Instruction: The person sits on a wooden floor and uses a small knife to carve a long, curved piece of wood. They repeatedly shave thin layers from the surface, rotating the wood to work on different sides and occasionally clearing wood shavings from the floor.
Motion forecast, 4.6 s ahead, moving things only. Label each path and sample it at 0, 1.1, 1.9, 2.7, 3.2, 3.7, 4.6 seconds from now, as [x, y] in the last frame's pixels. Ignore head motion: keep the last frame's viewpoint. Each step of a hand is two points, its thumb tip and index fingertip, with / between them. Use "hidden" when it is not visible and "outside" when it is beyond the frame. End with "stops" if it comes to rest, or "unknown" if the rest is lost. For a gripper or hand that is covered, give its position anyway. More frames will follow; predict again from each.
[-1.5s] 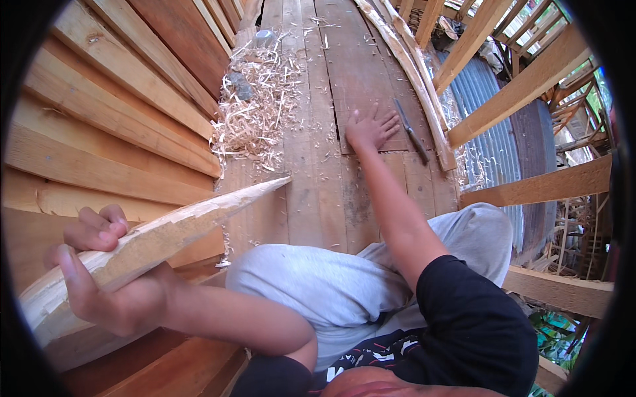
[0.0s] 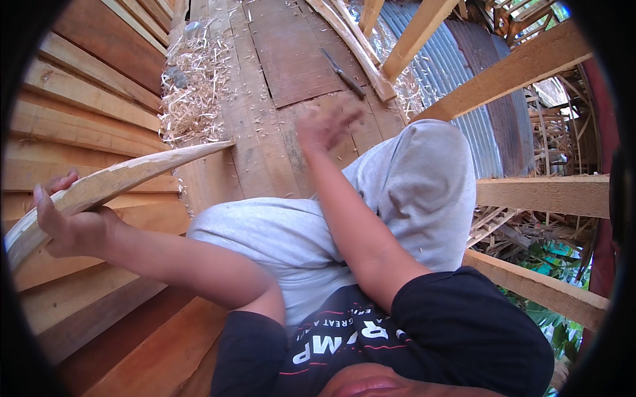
long carved wooden stick: [114, 182] [111, 180] [104, 214] [96, 204] [91, 190] [91, 158] [96, 168]
left hand: [43, 188]/[55, 187] [46, 189]/[55, 186] [43, 232]/[46, 226] [43, 214]/[45, 208] [36, 201]/[48, 198] [32, 176]/[41, 157] [33, 178]/[45, 168]
right hand: [313, 108]/[351, 98] [290, 128]/[299, 104] [258, 138]/[273, 110] [245, 125]/[261, 102] [229, 120]/[230, 99] [237, 75]/[241, 62] [221, 104]/[230, 84]

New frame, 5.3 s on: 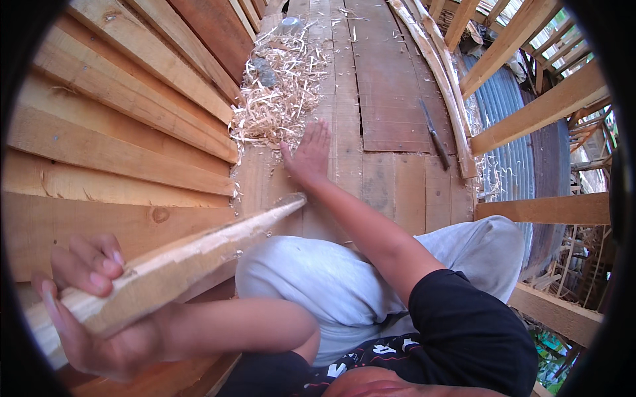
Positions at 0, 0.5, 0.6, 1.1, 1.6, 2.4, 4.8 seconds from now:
long carved wooden stick: [169, 270] [161, 279] [160, 279] [159, 299] [163, 284] [150, 290] [158, 84]
pile of wood shavings: [278, 99] [259, 92] [255, 97] [327, 77] stops
left hand: [59, 309]/[64, 275] [58, 310]/[59, 270] [62, 311]/[64, 271] [66, 326]/[61, 280] [64, 321]/[59, 270] [58, 296]/[64, 251] unknown
right hand: [284, 143]/[316, 121] [267, 116]/[297, 97] [273, 118]/[300, 95] [321, 217]/[294, 210] [302, 203]/[280, 200] [308, 203]/[283, 171] [335, 181]/[336, 175]

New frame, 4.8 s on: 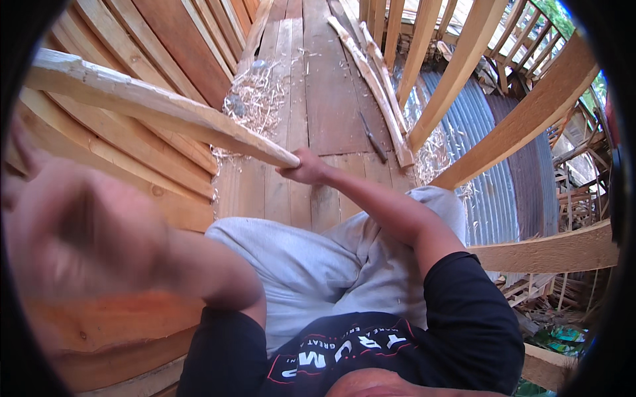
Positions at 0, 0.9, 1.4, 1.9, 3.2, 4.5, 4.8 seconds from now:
long carved wooden stick: [164, 107] [181, 102] [182, 97] [170, 103] [189, 121] [272, 129] [234, 117]
small dark-handled knife: [372, 138] [372, 138] [372, 138] [372, 138] [369, 135] [354, 97] [345, 101]
right hand: [280, 173]/[283, 171] [297, 162]/[287, 152] [292, 118]/[266, 130] [339, 86]/[319, 68] [378, 147]/[381, 147] [354, 106]/[355, 111] [343, 110]/[345, 115]

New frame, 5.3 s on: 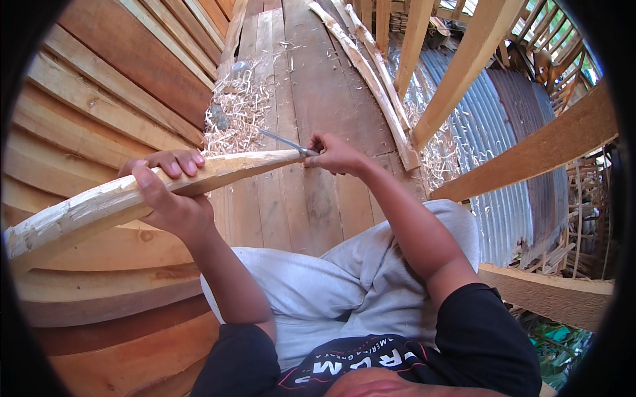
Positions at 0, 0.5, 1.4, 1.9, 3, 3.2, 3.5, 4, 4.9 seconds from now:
long carved wooden stick: [164, 184] [162, 181] [157, 185] [160, 182] [165, 181] [163, 178] [169, 172] [170, 171] [171, 178]
small dark-handled knife: [298, 148] [295, 150] [292, 147] [291, 145] [290, 144] [311, 145] [315, 144] [310, 144] [302, 142]
left hand: [139, 168]/[146, 160] [122, 172]/[133, 156] [134, 166]/[149, 168] [134, 163]/[149, 169] [136, 163]/[149, 169] [138, 161]/[149, 167] [136, 159]/[150, 167] [133, 152]/[146, 160] [135, 159]/[146, 163]
right hand: [309, 155]/[311, 150] [308, 158]/[313, 170] [307, 151]/[315, 163] [307, 147]/[316, 162] [307, 151]/[311, 161] [324, 150]/[329, 160] [316, 150]/[321, 161] [315, 146]/[321, 158] [309, 145]/[317, 158]

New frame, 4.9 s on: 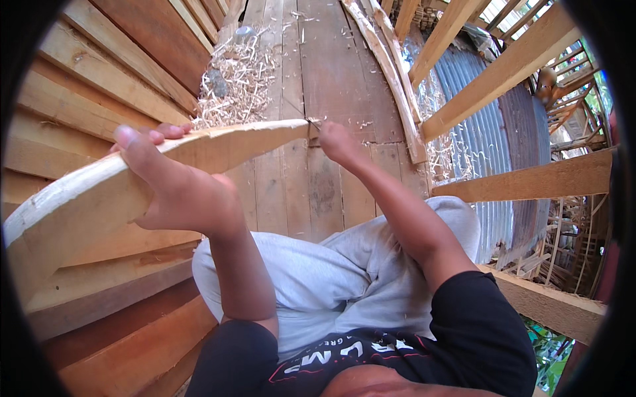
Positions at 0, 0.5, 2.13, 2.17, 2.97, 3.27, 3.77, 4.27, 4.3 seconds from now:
long carved wooden stick: [174, 159] [149, 164] [129, 179] [130, 179] [120, 209] [119, 184] [92, 171] [114, 178] [119, 174]
small dark-handled knife: [311, 122] [307, 121] [296, 125] [289, 128] [321, 138] [304, 128] [294, 133] [292, 134] [298, 135]
left hand: [126, 133]/[139, 139] [136, 127]/[132, 138] [176, 128]/[143, 137] [180, 130]/[143, 141] [201, 163]/[159, 146] [206, 141]/[166, 120] [239, 123]/[189, 112] [187, 146]/[152, 126] [183, 146]/[147, 123]
right hand: [318, 126]/[322, 140] [315, 128]/[321, 140] [317, 129]/[322, 146] [309, 127]/[315, 147] [329, 141]/[336, 148] [323, 131]/[323, 144] [312, 139]/[311, 151] [307, 139]/[309, 147] [314, 144]/[315, 150]

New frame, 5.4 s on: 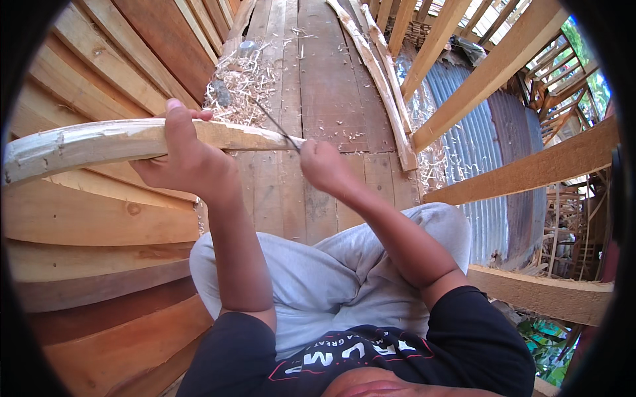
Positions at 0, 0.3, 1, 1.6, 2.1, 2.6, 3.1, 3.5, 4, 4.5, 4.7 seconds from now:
long carved wooden stick: [154, 138] [161, 124] [130, 125] [158, 115] [161, 123] [161, 124] [162, 130] [161, 129] [150, 124] [150, 124] [155, 130]
small dark-handled knife: [286, 137] [294, 137] [334, 150] [304, 127] [309, 133] [308, 133] [316, 139] [301, 133] [320, 143] [298, 132] [311, 139]
left hand: [182, 108]/[157, 113] [182, 88]/[148, 97] [190, 93]/[147, 105] [180, 77]/[142, 94] [181, 86]/[151, 98] [179, 87]/[154, 98] [181, 91]/[153, 100] [178, 94]/[150, 102] [179, 90]/[156, 98] [182, 93]/[158, 103] [176, 100]/[158, 111]
right hand: [310, 140]/[309, 161] [313, 138]/[312, 155] [338, 154]/[339, 158] [319, 135]/[318, 150] [324, 133]/[327, 151] [327, 139]/[327, 154] [330, 142]/[337, 155] [320, 133]/[322, 151] [331, 151]/[333, 157] [318, 134]/[316, 149] [323, 146]/[322, 154]

